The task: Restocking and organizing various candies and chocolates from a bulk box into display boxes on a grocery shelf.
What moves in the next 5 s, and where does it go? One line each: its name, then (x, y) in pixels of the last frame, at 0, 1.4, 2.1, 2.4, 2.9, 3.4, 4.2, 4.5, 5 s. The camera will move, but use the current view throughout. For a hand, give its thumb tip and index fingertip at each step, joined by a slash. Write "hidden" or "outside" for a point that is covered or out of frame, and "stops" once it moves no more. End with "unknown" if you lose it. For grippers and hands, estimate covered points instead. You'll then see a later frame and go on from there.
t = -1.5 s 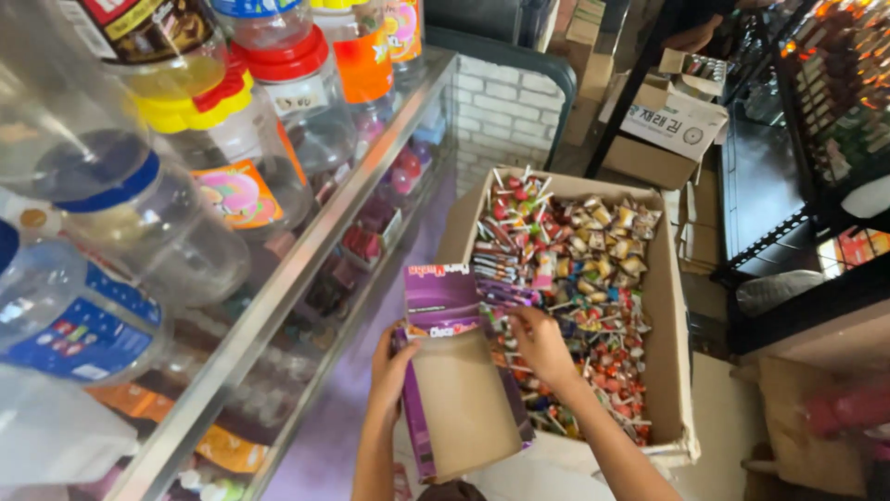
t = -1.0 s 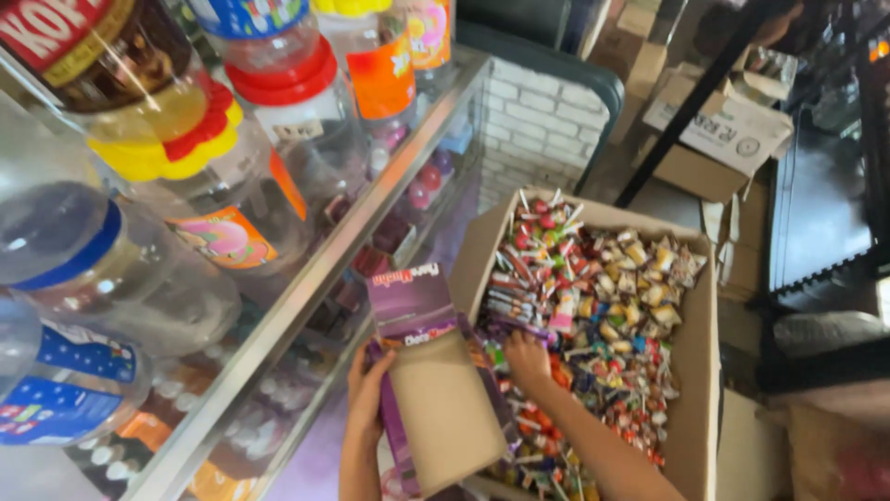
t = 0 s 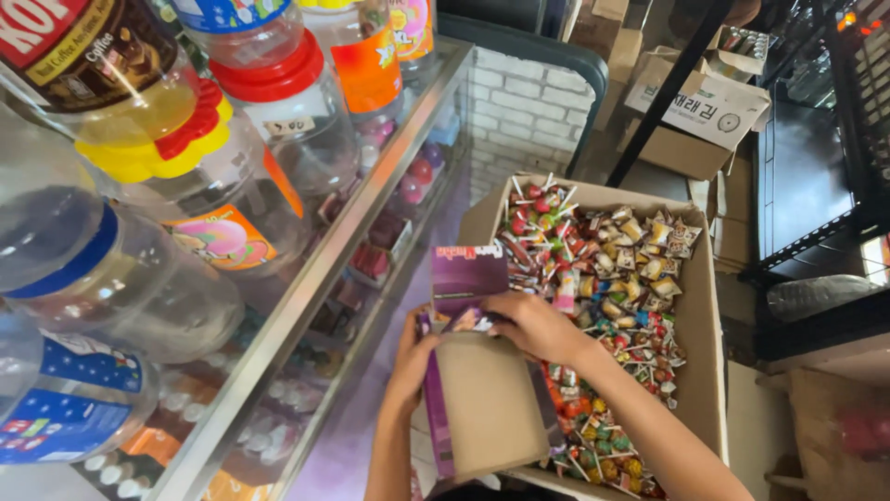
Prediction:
purple Choco Mucho display box: (484, 379) (476, 387) (440, 382) (434, 380) (496, 377) (498, 383) (463, 356) (440, 360) (424, 357)
purple chocolate bars: (466, 319) (460, 328) (428, 327) (423, 326) hidden hidden hidden hidden hidden
purple chocolate bars: hidden hidden (523, 323) (508, 312) (478, 310) (463, 341) (444, 317) (420, 323) (405, 321)
purple chocolate bars: hidden hidden hidden hidden hidden hidden (527, 321) (502, 321) (513, 314)
left hand: (437, 335)/(433, 306) (447, 334)/(438, 329) (399, 335)/(391, 327) (394, 335)/(387, 325) (452, 319)/(450, 313) (452, 319)/(454, 310) (417, 329)/(413, 323) (390, 335)/(386, 327) (375, 331)/(373, 317)
right hand: (490, 331)/(483, 312) (479, 331)/(498, 280) (520, 344)/(516, 334) (517, 323)/(517, 307) (496, 322)/(493, 305) (489, 337)/(480, 331) (515, 275)/(524, 276) (510, 329)/(508, 316) (512, 316)/(506, 312)

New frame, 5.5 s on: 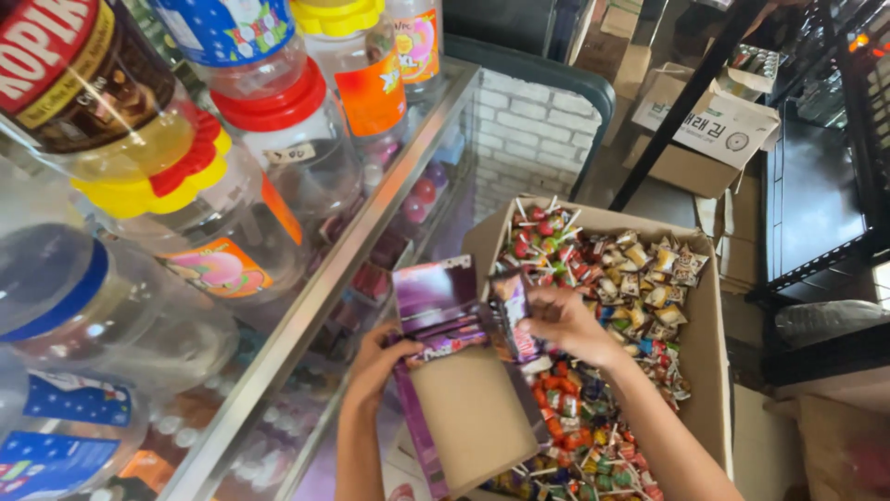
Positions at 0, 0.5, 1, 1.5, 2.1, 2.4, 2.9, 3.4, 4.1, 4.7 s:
purple Choco Mucho display box: (466, 390) (483, 422) (479, 465) outside outside hidden hidden hidden outside hidden
purple chocolate bars: (512, 317) (452, 390) (427, 446) outside outside hidden hidden hidden outside hidden
left hand: (417, 346)/(416, 338) (427, 366)/(433, 346) (404, 398)/(403, 378) outside outside unknown
right hand: (523, 326)/(514, 311) (474, 392)/(452, 371) (475, 429)/(427, 421) outside outside unknown

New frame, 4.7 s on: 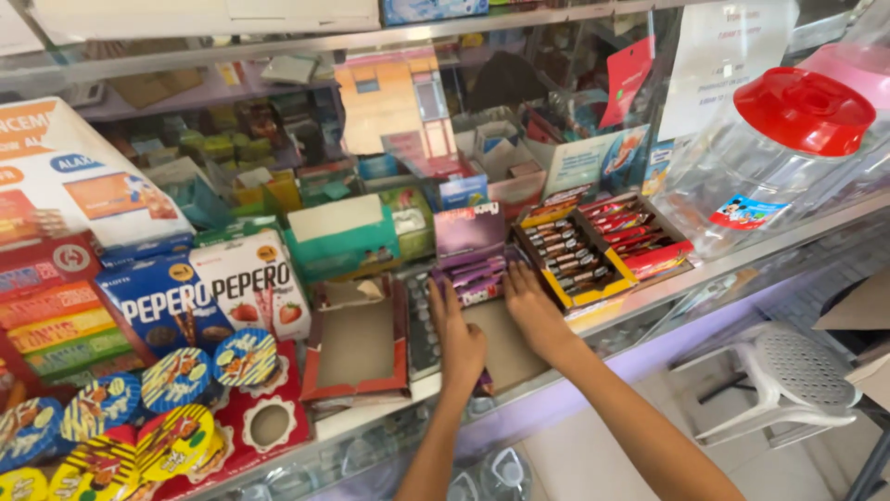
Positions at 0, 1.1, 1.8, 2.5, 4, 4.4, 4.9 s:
purple Choco Mucho display box: (494, 313) (487, 297) (523, 299) hidden hidden hidden hidden
red and brown Cloud 9 display box: (356, 342) (369, 322) (726, 353) outside outside stops
left hand: (467, 324)/(445, 275) (408, 385)/(410, 360) (706, 357)/(640, 284) outside outside outside outside
right hand: (523, 300)/(510, 269) (458, 327)/(453, 305) (775, 378)/(784, 315) outside outside outside outside

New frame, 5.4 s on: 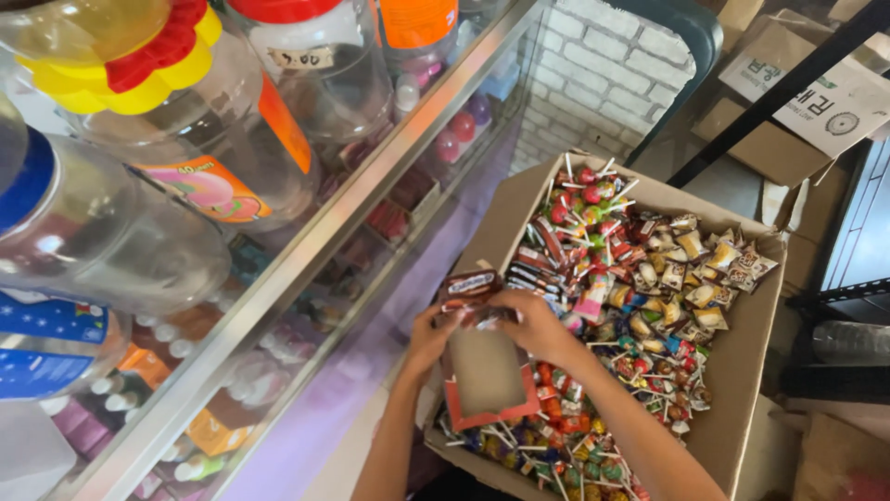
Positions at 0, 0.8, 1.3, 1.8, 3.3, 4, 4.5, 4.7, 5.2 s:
brown chocolate bars: (535, 285) (535, 285) (524, 279) (527, 280) (472, 323) (472, 341) (471, 353) (471, 350) (468, 357)
right hand: (496, 325)/(490, 306) (489, 319)/(486, 312) (528, 293)/(530, 276) (529, 288)/(534, 273) (479, 344)/(464, 333) (482, 333)/(486, 323) (485, 351)/(471, 345) (486, 350)/(475, 344) (486, 365)/(475, 346)

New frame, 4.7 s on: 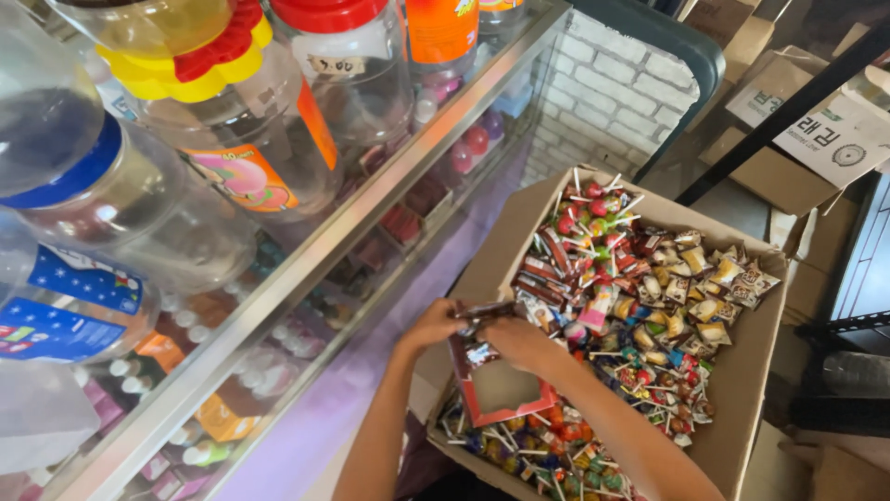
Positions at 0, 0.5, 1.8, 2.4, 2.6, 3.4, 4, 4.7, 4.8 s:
red and brown Cloud 9 display box: (502, 370) (499, 370) (494, 349) (495, 353) (495, 351) (496, 341) (503, 325) (490, 330) (490, 332)
brown chocolate bars: (480, 348) (477, 353) (464, 314) (470, 309) (473, 310) (484, 297) (490, 283) hidden hidden
brown chocolate bars: hidden hidden hidden hidden (544, 278) (537, 274) (539, 275) (482, 293) (480, 295)
left hand: (463, 326)/(471, 317) (466, 325)/(475, 320) (466, 337)/(461, 306) (465, 335)/(464, 311) (470, 335)/(472, 309) (476, 318)/(476, 290) (478, 297)/(467, 278) (465, 309)/(473, 266) (460, 315)/(469, 263)
right hand: (494, 351)/(483, 345) (493, 364)/(484, 345) (485, 322)/(473, 305) (489, 321)/(494, 307) (498, 316)/(496, 301) (549, 275)/(542, 248) (548, 271)/(535, 250) (492, 310)/(486, 298) (492, 312)/(485, 300)

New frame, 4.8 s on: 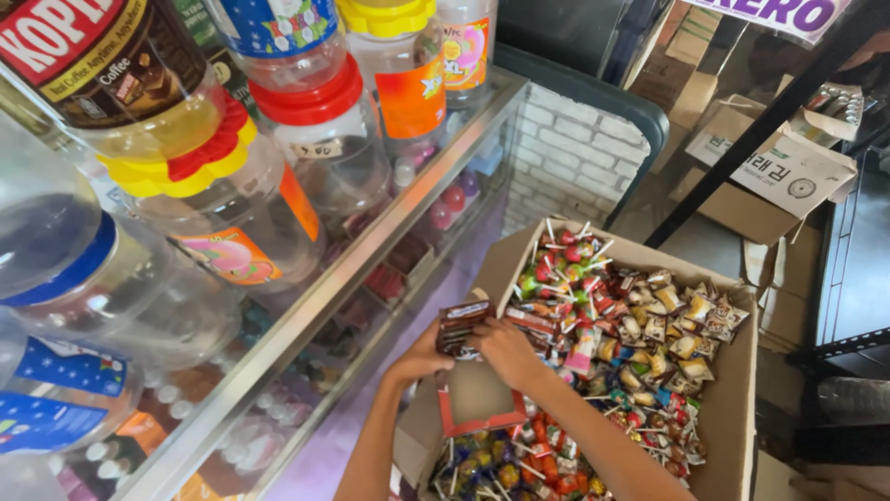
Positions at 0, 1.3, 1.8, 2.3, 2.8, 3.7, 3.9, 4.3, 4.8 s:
red and brown Cloud 9 display box: (480, 379) (479, 399) (478, 396) (478, 399) (485, 399) (483, 393) stops
brown chocolate bars: (466, 342) (472, 369) (470, 367) hidden hidden hidden hidden hidden hidden
brown chocolate bars: (533, 323) (517, 317) (522, 329) (480, 370) (468, 384) (479, 381) (478, 382) (475, 379) hidden
brown chocolate bars: hidden hidden hidden hidden (527, 330) (527, 330) (537, 313) (522, 324) (464, 393)
left hand: (449, 364)/(455, 311) (463, 382)/(460, 336) (464, 376)/(451, 331) (464, 381)/(454, 331) (462, 387)/(458, 334) (461, 387)/(455, 330) (460, 387)/(457, 331) (457, 383)/(458, 328) (453, 383)/(458, 334)
right hand: (479, 359)/(471, 347) (526, 317)/(525, 300) (544, 319)/(541, 306) (478, 383)/(471, 363) (482, 382)/(475, 376) (529, 332)/(532, 320) (535, 318)/(543, 312) (527, 335)/(527, 319) (491, 400)/(478, 393)

